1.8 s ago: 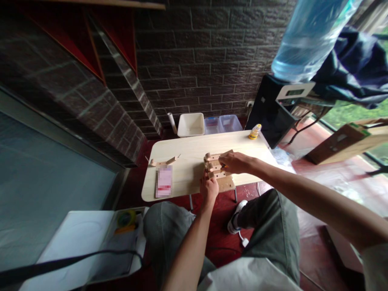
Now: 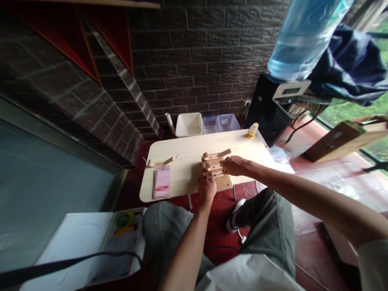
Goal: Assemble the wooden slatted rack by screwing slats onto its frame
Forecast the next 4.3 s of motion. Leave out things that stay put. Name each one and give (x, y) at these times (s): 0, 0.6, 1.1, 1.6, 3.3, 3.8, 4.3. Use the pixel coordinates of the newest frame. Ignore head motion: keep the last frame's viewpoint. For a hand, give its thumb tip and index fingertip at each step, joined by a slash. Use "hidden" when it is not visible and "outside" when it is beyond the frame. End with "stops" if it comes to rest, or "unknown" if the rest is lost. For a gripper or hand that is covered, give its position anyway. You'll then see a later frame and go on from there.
small yellow and black screwdriver: (222, 168) (222, 169) (221, 168) (215, 170) (224, 169) stops
right hand: (226, 171)/(225, 168) (226, 169)/(223, 167) (221, 170)/(221, 165) (217, 171)/(217, 169) (225, 170)/(225, 167) stops

